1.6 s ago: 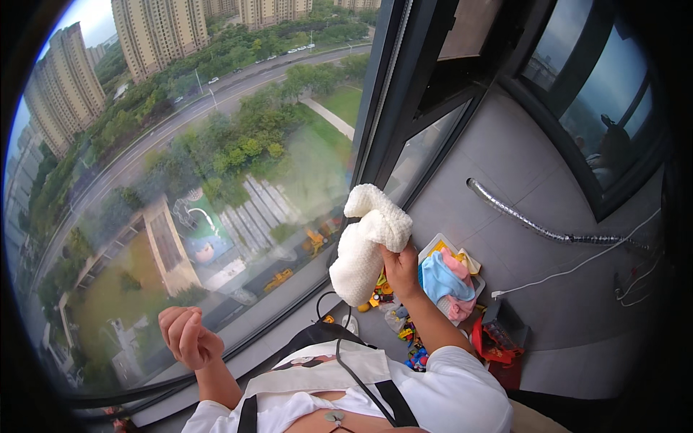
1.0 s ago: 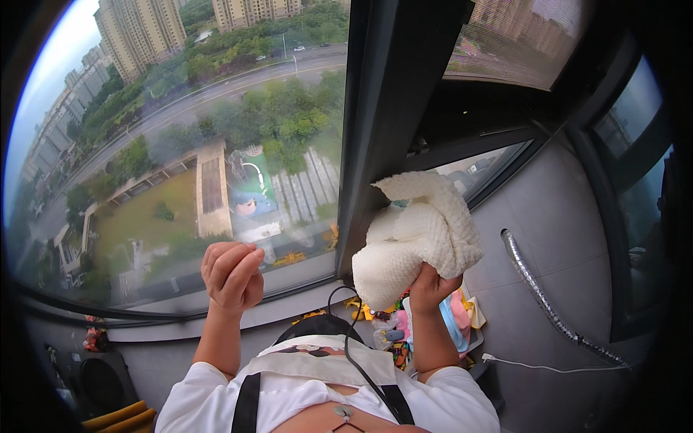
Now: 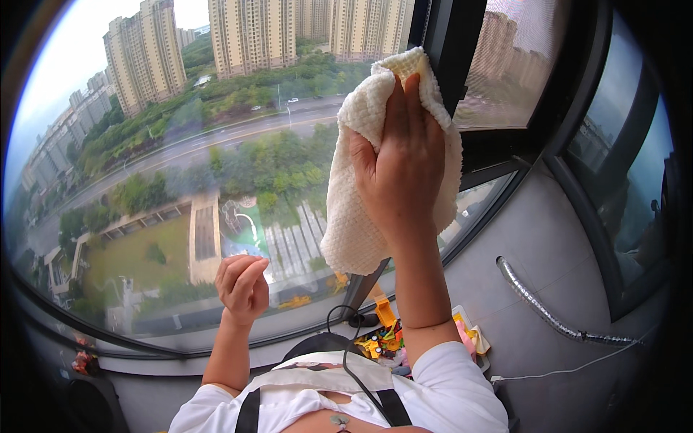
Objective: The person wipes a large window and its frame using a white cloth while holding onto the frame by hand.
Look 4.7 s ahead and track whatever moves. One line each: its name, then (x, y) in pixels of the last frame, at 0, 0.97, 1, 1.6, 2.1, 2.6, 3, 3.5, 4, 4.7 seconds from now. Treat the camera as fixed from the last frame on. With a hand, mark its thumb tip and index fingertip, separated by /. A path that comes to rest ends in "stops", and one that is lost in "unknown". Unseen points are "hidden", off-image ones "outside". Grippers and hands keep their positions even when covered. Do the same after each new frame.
white textured cloth: (388, 160) (398, 208) (400, 206) (392, 228) (379, 226) (332, 220) (356, 239) (314, 255) (334, 268) (338, 242)
left hand: (255, 265)/(264, 260) (257, 262)/(263, 256) (256, 261)/(262, 254) (250, 264)/(258, 259) (239, 267)/(243, 259) (195, 270)/(196, 262) (195, 267)/(198, 260) (197, 270)/(201, 266) (197, 272)/(201, 267) (202, 271)/(206, 267)
right hand: (357, 135)/(396, 86) (378, 192)/(409, 162) (379, 186)/(410, 156) (375, 217)/(406, 189) (365, 211)/(383, 184) (309, 212)/(317, 176) (346, 221)/(357, 193) (304, 244)/(291, 222) (326, 256)/(324, 231) (331, 224)/(327, 195)

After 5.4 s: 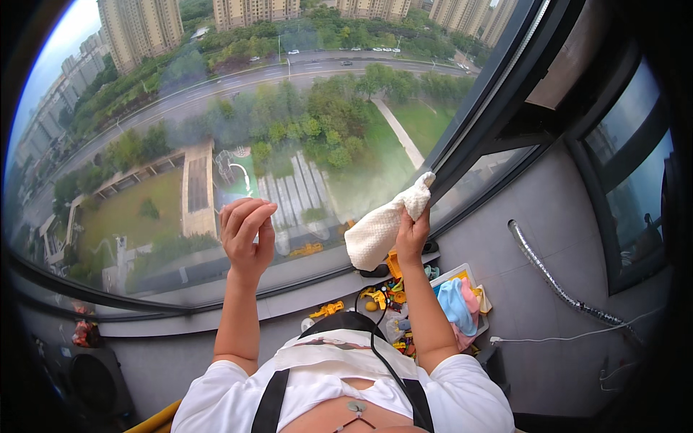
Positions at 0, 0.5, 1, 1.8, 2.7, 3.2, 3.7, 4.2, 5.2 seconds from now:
white textured cloth: (388, 223) (404, 301) (327, 355) (241, 403) (191, 406) (149, 390) (116, 398) (134, 431) hidden
left hand: (261, 214)/(271, 208) (292, 252)/(301, 244) (231, 345)/(234, 342) (117, 368)/(116, 363) unknown
right hand: (404, 208)/(418, 190) (427, 291)/(439, 280) (341, 355)/(350, 337) (249, 407)/(264, 393) (193, 403)/(200, 392) (150, 393)/(158, 385) (117, 410)/(125, 403) outside/(141, 432) unknown

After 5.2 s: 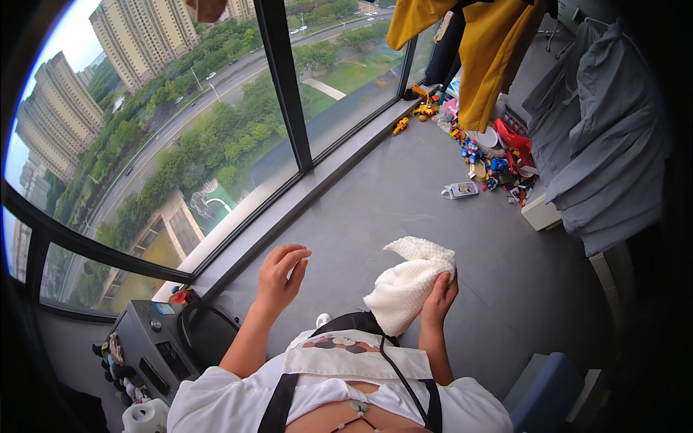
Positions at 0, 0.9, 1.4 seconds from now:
white textured cloth: (409, 281) (545, 305) (598, 283)
left hand: (305, 261)/(307, 254) (534, 275)/(546, 270) (601, 261)/(611, 254)
right hand: (446, 271)/(434, 262) (566, 313)/(555, 302) (611, 290)/(604, 285)

